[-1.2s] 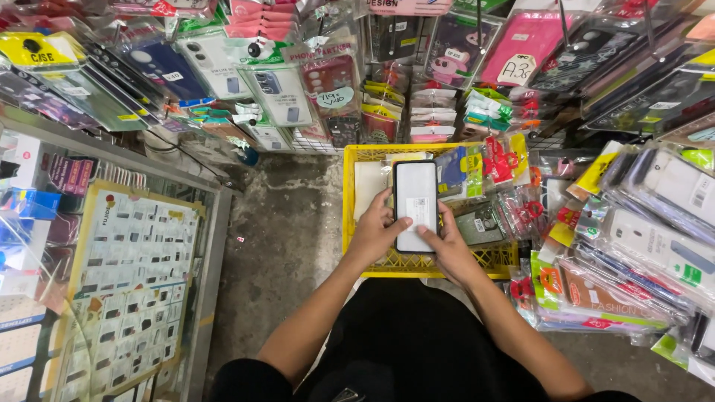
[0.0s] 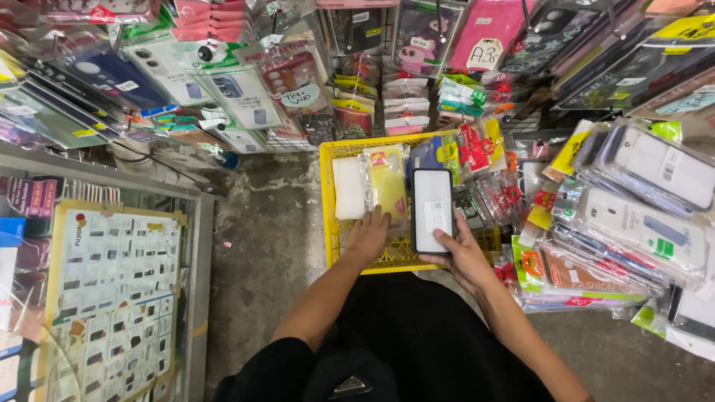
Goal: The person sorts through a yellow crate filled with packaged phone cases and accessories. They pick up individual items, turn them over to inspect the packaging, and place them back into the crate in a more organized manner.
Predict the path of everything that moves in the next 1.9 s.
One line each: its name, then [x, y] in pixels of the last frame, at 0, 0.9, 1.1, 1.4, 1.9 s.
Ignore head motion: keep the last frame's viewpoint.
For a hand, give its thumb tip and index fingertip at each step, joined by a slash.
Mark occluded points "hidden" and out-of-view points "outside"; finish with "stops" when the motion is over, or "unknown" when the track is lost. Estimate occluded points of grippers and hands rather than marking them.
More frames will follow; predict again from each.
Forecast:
black-rimmed phone case with white insert: [432, 211] [400, 204] [400, 202] [408, 193] [409, 189]
clear plastic sleeve with pink header: [385, 184] [397, 198] [397, 195] [407, 170] [410, 184]
left hand: [378, 238]/[386, 213] [395, 247]/[390, 227] [390, 238]/[387, 232] [394, 248]/[395, 241] [391, 228]/[392, 218]
right hand: [438, 232]/[445, 205] [413, 212]/[405, 211] [408, 214]/[401, 216] [418, 203]/[413, 203] [420, 203]/[413, 201]

